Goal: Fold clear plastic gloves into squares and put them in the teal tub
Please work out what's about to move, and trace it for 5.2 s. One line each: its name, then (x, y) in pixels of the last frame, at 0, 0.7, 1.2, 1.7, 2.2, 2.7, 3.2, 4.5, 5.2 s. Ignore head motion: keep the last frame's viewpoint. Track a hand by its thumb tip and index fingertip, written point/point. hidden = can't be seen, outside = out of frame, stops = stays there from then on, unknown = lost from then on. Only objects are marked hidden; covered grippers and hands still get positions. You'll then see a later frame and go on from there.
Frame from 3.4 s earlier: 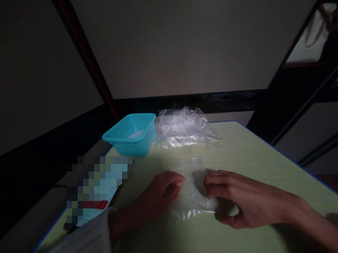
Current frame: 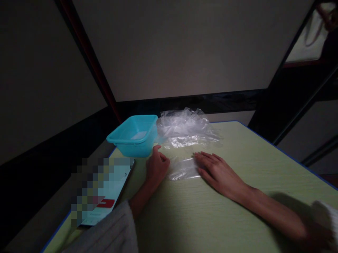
clear plastic glove: (185, 169) (189, 167) (191, 169) (192, 169) (185, 169) (187, 169) (187, 179) (187, 180) (193, 172)
left hand: (165, 160)/(162, 148) (197, 182)/(196, 162) (198, 184)/(193, 163) (197, 184)/(191, 163) (183, 180)/(176, 162) (177, 174)/(172, 155) (181, 171)/(187, 160) (178, 181)/(178, 164) outside/(224, 218)
right hand: (199, 169)/(192, 158) (197, 173)/(193, 159) (194, 176)/(190, 160) (194, 178)/(189, 160) (194, 178)/(190, 161) (202, 170)/(196, 167) (203, 204)/(190, 198) (202, 220)/(183, 210) (202, 207)/(180, 188)

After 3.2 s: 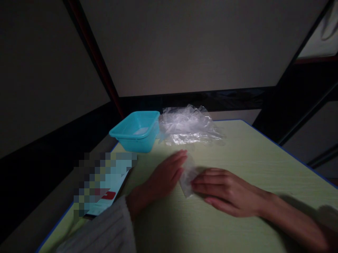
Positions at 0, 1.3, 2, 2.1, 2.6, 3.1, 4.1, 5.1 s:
clear plastic glove: (187, 176) (188, 176) (193, 169) (196, 175) (194, 169) (196, 183) (198, 189) (197, 178)
left hand: (181, 168)/(188, 157) (178, 177)/(179, 161) (213, 249)/(224, 215) (211, 247)/(228, 224) (217, 250)/(229, 211) (221, 252)/(230, 211) (185, 180)/(194, 175) (190, 188)/(190, 192)
right hand: (203, 201)/(190, 194) (201, 216)/(182, 206) (202, 203)/(180, 184) (200, 226)/(176, 195) (191, 204)/(175, 176) (185, 174)/(174, 159) (213, 220)/(216, 213) (209, 191)/(209, 195)

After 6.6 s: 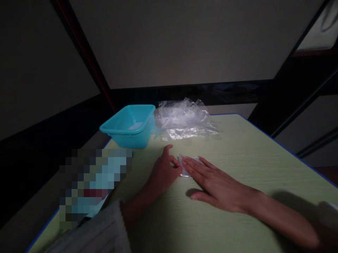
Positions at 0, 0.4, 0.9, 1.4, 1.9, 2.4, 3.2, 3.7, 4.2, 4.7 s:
clear plastic glove: (188, 167) (188, 167) (191, 170) (192, 171) (193, 170) (192, 165) (196, 158) (195, 158) (192, 164) (183, 139)
left hand: (178, 168)/(173, 146) (175, 165)/(177, 151) (192, 180)/(190, 160) (193, 182)/(191, 161) (191, 182)/(192, 158) (191, 180)/(193, 166) (194, 163)/(192, 173) (196, 166)/(192, 170) (190, 157)/(185, 169) (149, 133)/(148, 126)
right hand: (189, 201)/(181, 166) (189, 200)/(181, 165) (191, 192)/(186, 159) (193, 192)/(187, 159) (197, 181)/(190, 168) (200, 174)/(199, 177) (199, 157)/(203, 138) (196, 167)/(187, 155) (197, 178)/(182, 157) (183, 148)/(175, 131)

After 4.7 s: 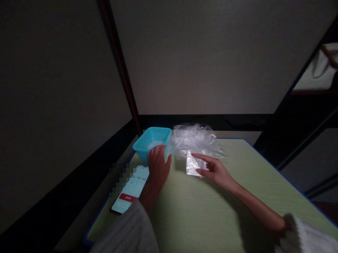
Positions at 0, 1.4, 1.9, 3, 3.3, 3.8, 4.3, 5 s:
clear plastic glove: (195, 164) (203, 160) (201, 162) (203, 159) (199, 162) (199, 166) (196, 170) (198, 174)
teal plastic tub: (153, 142) (210, 167) (208, 168) (208, 168) (209, 169) (213, 170) (213, 171) (214, 175)
left hand: (170, 155)/(169, 149) (204, 195)/(210, 194) (202, 192)/(209, 192) (202, 192)/(209, 191) (202, 192)/(209, 192) (203, 194)/(210, 194) (206, 196)/(213, 197) (205, 199)/(213, 199)
right hand: (196, 171)/(190, 156) (210, 156)/(209, 158) (211, 158)/(207, 161) (203, 155)/(204, 158) (204, 154)/(199, 144) (204, 159)/(201, 161) (199, 162)/(194, 166) (196, 174)/(192, 172)

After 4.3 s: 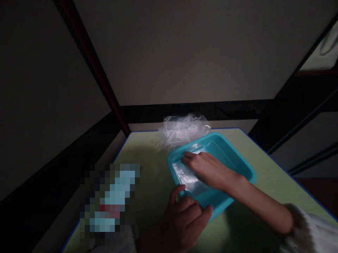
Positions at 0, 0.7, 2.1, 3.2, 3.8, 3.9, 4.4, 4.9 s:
teal plastic tub: (211, 175) (212, 178) (206, 175) (207, 175) (208, 174) (208, 174) (208, 173) (205, 170)
left hand: (203, 215)/(211, 211) (202, 214)/(212, 211) (195, 207)/(206, 206) (195, 206)/(208, 206) (195, 204)/(207, 204) (196, 204)/(207, 203) (196, 203)/(208, 202) (194, 200)/(206, 200)
right hand: (193, 163)/(188, 168) (190, 177)/(186, 174) unknown

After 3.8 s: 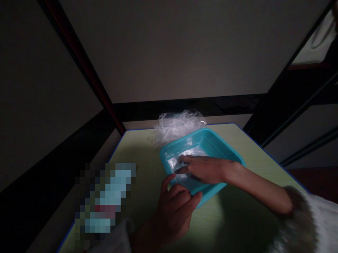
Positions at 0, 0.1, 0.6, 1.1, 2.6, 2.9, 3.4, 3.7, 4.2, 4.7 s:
clear plastic glove: (183, 167) (183, 167) (183, 167) (182, 166) (136, 138) stops
teal plastic tub: (202, 168) (202, 168) (202, 167) (199, 164) (132, 134) (132, 136) stops
left hand: (189, 198)/(202, 197) (190, 198)/(202, 197) (190, 197)/(202, 196) (188, 195)/(200, 194) (141, 146)/(143, 142) (141, 147)/(144, 141) (142, 146)/(143, 137) (156, 154)/(161, 148) (167, 165)/(173, 158) (170, 168)/(176, 152)
right hand: (191, 174)/(176, 176) (192, 173)/(177, 172) (194, 174)/(181, 175) (196, 173)/(182, 171) (202, 153)/(197, 156) (201, 155)/(196, 157) (186, 164)/(183, 160) (175, 168)/(174, 159) (174, 167)/(170, 151) (183, 167)/(178, 154)

